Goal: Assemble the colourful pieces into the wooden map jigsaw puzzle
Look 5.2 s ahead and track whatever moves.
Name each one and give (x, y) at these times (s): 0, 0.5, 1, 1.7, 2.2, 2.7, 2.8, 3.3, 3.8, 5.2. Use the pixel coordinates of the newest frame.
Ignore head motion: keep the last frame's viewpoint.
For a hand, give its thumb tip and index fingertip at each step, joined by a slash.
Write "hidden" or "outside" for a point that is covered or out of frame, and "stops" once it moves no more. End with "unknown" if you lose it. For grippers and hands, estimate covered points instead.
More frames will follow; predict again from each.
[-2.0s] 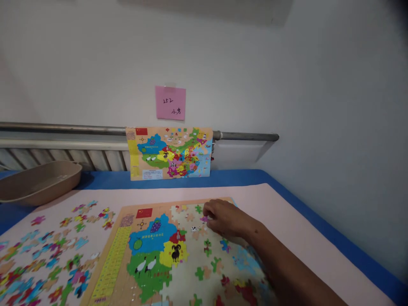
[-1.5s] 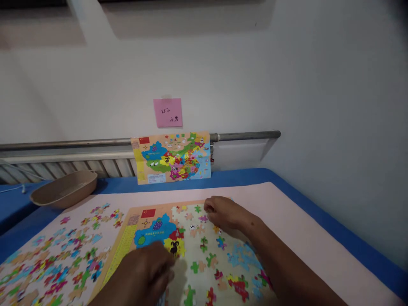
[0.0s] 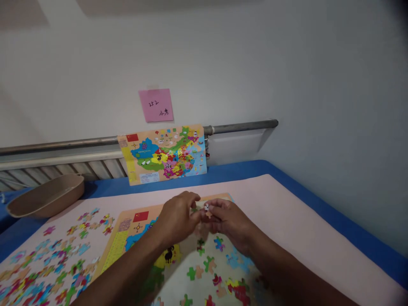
pink puzzle piece: hidden hidden (198, 212) (200, 202) (200, 202) (201, 202) (202, 203) (201, 202) (201, 203) (205, 203)
left hand: (196, 211)/(199, 204) (194, 218)/(200, 220) (194, 213)/(195, 211) (201, 202)/(198, 201) (202, 202)/(198, 201) (202, 202)/(198, 201) (202, 203)/(199, 201) (201, 201)/(198, 200) (200, 201)/(199, 201) (204, 203)/(204, 203)
right hand: (205, 209)/(206, 206) (208, 207)/(212, 200) (207, 208)/(210, 204) (204, 212)/(206, 212) stops

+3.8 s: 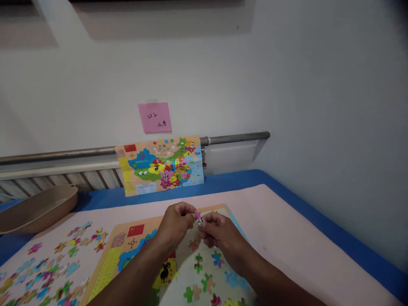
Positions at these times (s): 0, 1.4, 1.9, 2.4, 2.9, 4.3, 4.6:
right hand: (201, 225)/(203, 223) (204, 225)/(204, 227) (203, 225)/(203, 227) (200, 218)/(202, 226) (201, 213)/(202, 217) stops

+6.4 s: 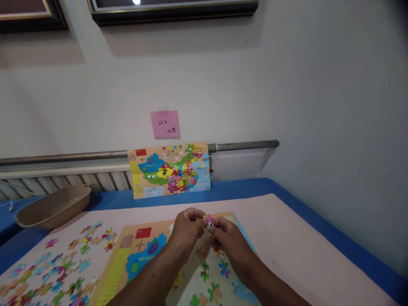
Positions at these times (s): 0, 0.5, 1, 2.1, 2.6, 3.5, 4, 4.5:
right hand: (209, 227)/(210, 230) (208, 226)/(209, 229) (208, 225)/(209, 228) (210, 228)/(209, 229) (208, 225)/(211, 230) (210, 226)/(211, 229) (208, 227)/(210, 231) (213, 219)/(216, 225)

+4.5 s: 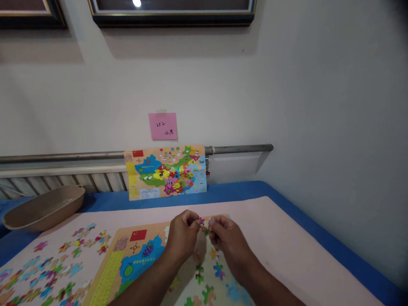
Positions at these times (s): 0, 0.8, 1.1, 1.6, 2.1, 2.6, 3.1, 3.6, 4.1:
white cartoon-face puzzle piece: (210, 221) (216, 215) (210, 222) (206, 226) (206, 226) (206, 226) (206, 226) (206, 226) (202, 232)
pink puzzle piece: (201, 222) (214, 240) hidden hidden hidden hidden hidden hidden hidden
peach and white puzzle piece: (196, 255) (196, 255) (196, 255) hidden hidden hidden hidden hidden (197, 222)
left hand: (198, 221)/(200, 223) (190, 232)/(198, 233) (177, 237)/(185, 241) (188, 255)/(198, 257) (188, 256)/(192, 259) (186, 251)/(193, 255) (187, 254)/(197, 257) (184, 256)/(195, 255) (200, 219)/(193, 217)
right hand: (208, 221)/(211, 226) (214, 215)/(216, 219) (208, 221)/(210, 224) (204, 230)/(206, 228) (203, 229)/(206, 227) (204, 229)/(206, 228) (204, 229)/(207, 227) (204, 229)/(206, 227) (200, 235)/(201, 234)

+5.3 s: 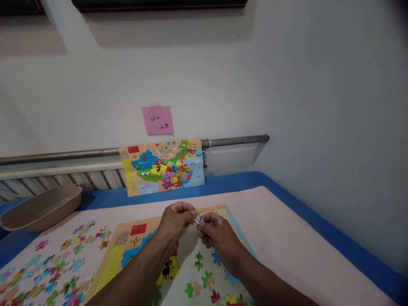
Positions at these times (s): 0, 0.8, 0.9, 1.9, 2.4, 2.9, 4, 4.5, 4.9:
white cartoon-face puzzle piece: (200, 220) (201, 221) (201, 221) (200, 220) (201, 219) (200, 223) (199, 228) (199, 228) (197, 231)
peach and white puzzle piece: (195, 214) (195, 216) (196, 216) (195, 215) (195, 215) (194, 218) (194, 221) (194, 221) (192, 224)
left hand: (197, 212)/(194, 211) (198, 213)/(193, 212) (197, 212)/(193, 211) (199, 213)/(195, 213) (198, 216)/(196, 208) (196, 219)/(196, 211) (192, 225)/(197, 214) (190, 227)/(196, 215) (188, 231)/(194, 218)

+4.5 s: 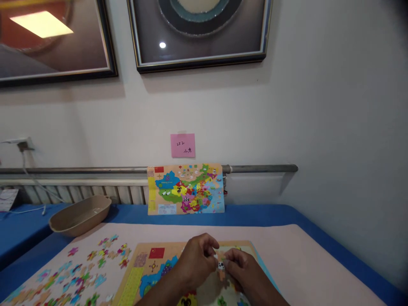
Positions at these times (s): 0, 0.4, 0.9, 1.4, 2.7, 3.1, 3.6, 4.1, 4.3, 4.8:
left hand: (211, 262)/(218, 249) (210, 267)/(216, 251) (207, 266)/(214, 253) (208, 268)/(214, 253) (211, 262)/(212, 254) (210, 259)/(211, 251) (211, 254)/(211, 254) (209, 255)/(210, 256) (208, 257)/(210, 257) (209, 254)/(210, 251)
right hand: (223, 259)/(226, 265) (219, 261)/(226, 267) (217, 264)/(224, 269) (215, 260)/(223, 270) (218, 263)/(223, 270) (217, 265)/(220, 269) (218, 266)/(221, 270) (217, 264)/(222, 270) (217, 263)/(222, 271) (214, 262)/(223, 271)

